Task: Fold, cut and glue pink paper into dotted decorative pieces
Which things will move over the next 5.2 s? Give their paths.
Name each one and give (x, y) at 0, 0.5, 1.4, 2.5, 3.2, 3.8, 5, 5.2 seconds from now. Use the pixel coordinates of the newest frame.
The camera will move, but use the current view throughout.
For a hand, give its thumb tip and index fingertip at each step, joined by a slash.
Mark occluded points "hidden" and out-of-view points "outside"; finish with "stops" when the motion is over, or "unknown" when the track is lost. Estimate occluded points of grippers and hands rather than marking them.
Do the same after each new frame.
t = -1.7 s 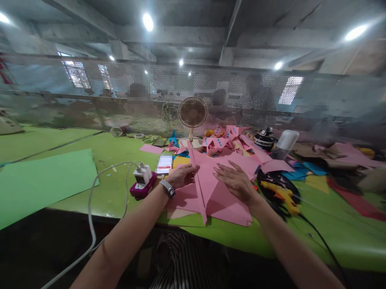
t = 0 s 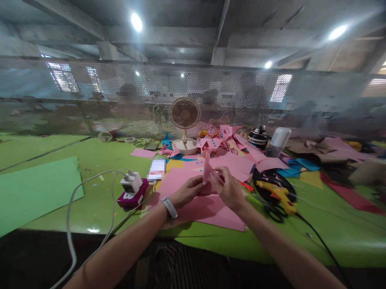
folded pink paper triangle: (208, 173) (216, 185) (220, 187) (204, 165) (205, 165) (205, 165) (203, 167) (202, 169)
left hand: (210, 184)/(214, 183) (216, 192)/(218, 195) (217, 195)/(212, 202) (203, 175)/(205, 176) (203, 174)/(205, 176) (203, 175)/(204, 176) (204, 176)/(206, 174) (207, 181)/(208, 178)
right hand: (215, 176)/(215, 170) (214, 172)/(216, 178) (216, 169)/(217, 176) (213, 175)/(212, 176) (214, 172)/(213, 175) (214, 172)/(214, 175) (213, 174)/(213, 181) (212, 175)/(213, 182)

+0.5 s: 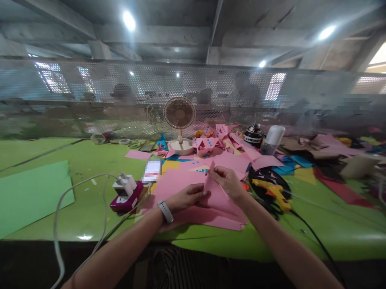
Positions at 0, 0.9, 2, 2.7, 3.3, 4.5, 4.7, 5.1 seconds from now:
folded pink paper triangle: (212, 185) (216, 188) (199, 165) (200, 166) (200, 166) (198, 168) (197, 170) (202, 168)
left hand: (211, 193)/(213, 196) (212, 196)/(208, 203) (198, 176)/(200, 177) (198, 175)/(200, 177) (198, 176)/(200, 177) (199, 177)/(201, 175) (202, 182)/(203, 179) (198, 177)/(199, 178)

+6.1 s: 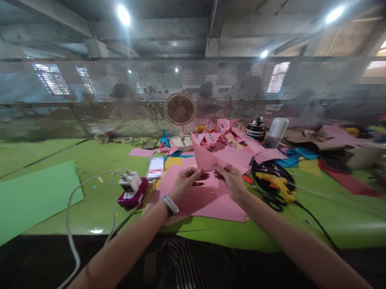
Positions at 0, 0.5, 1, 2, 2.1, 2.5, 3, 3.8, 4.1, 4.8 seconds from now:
folded pink paper triangle: (206, 158) (201, 162) (201, 162) (202, 164) (203, 164) (204, 161) (206, 162) (204, 163) stops
left hand: (201, 170)/(200, 174) (204, 173)/(206, 174) (204, 174)/(206, 175) (206, 176)/(208, 180) (206, 176)/(207, 180) (204, 174)/(205, 177) (208, 175)/(210, 179) (203, 176)/(205, 181) (203, 178)/(204, 180) (200, 179)/(201, 181)
right hand: (216, 165)/(216, 171) (213, 168)/(213, 174) (213, 168)/(213, 174) (215, 166)/(216, 173) (217, 163)/(217, 172) (225, 158)/(217, 169) (209, 174)/(206, 179) (233, 154)/(229, 156) (212, 176)/(209, 178) (213, 176)/(213, 180)

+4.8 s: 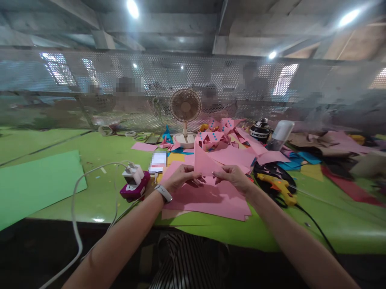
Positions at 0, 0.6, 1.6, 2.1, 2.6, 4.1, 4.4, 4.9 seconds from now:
folded pink paper triangle: (204, 162) (200, 160) (202, 170) (203, 170) (201, 172) (200, 173) (195, 165) (197, 172)
black-handled scissors: (275, 197) (275, 197) (275, 197) (275, 197) (275, 197) hidden (264, 191) (233, 196)
left hand: (202, 175)/(203, 178) (198, 171)/(198, 174) (198, 171)/(197, 173) (196, 169)/(196, 170) (197, 168)/(197, 171) (195, 166)/(195, 168) (189, 159)/(190, 161) (193, 162)/(193, 165)
right hand: (215, 173)/(215, 178) (221, 171)/(218, 173) (214, 174)/(211, 178) (211, 174)/(211, 179) (209, 181)/(215, 188) unknown

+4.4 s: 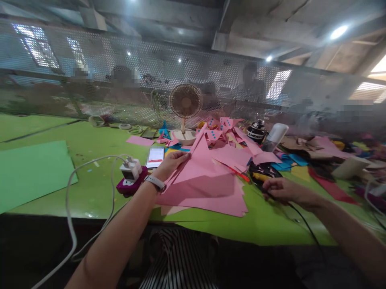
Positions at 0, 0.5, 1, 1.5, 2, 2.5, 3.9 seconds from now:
folded pink paper triangle: (196, 162) (198, 169) (199, 171) (199, 170) (200, 171) stops
black-handled scissors: (263, 189) (235, 192) (233, 192) (233, 192) (233, 193) (233, 192) (229, 192)
left hand: (191, 156)/(190, 158) (194, 159)/(193, 162) (196, 161)/(195, 163) (196, 161)/(196, 164) (196, 162)/(196, 165) stops
right hand: (263, 196)/(265, 194) (238, 199)/(241, 203) (236, 200)/(238, 203) (235, 200)/(238, 203) (235, 201)/(237, 204) (235, 198)/(238, 202) (230, 199)/(235, 203)

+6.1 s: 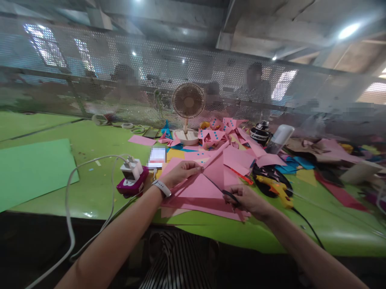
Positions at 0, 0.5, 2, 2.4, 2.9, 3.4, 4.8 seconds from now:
folded pink paper triangle: (208, 177) (199, 167) (195, 188) (199, 183) (199, 186) (197, 186) (198, 191)
black-handled scissors: (223, 192) (248, 189) (249, 193) stops
left hand: (203, 170)/(203, 173) (194, 161)/(194, 161) (194, 182)/(197, 178) (192, 179)/(197, 179) (195, 178)/(197, 179) (196, 179)/(195, 181) (201, 212)/(204, 187)
right hand: (222, 197)/(227, 203) (246, 191)/(253, 195) (210, 188)/(205, 189) (210, 181)/(208, 182) (208, 185)/(210, 189) (206, 182)/(206, 186) (206, 181)/(206, 184)

